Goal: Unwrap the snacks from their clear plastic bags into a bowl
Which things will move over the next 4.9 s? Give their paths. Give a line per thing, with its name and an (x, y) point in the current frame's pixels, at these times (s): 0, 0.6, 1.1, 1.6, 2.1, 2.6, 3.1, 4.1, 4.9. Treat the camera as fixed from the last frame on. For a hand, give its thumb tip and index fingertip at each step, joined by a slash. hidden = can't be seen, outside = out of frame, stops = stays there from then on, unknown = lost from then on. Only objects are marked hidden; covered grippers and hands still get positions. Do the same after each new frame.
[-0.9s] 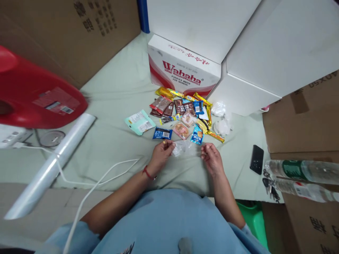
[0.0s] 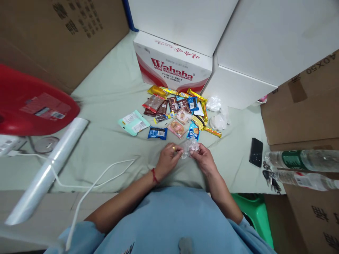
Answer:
clear plastic wrap: (189, 147) (183, 150) (188, 147) (189, 150) (191, 155) (192, 154) (190, 150) (193, 155) (182, 147)
left hand: (183, 151)/(182, 152) (175, 143)/(172, 144) (185, 158)/(187, 158) (181, 144)/(178, 146) (171, 137)/(166, 140) (172, 137)/(169, 140) unknown
right hand: (191, 151)/(192, 147) (197, 149)/(197, 148) (185, 149)/(187, 151) (199, 150)/(200, 151) (220, 151)/(220, 153) (181, 167)/(179, 160) (186, 153)/(184, 154) (187, 153)/(183, 151) (211, 147)/(209, 149)

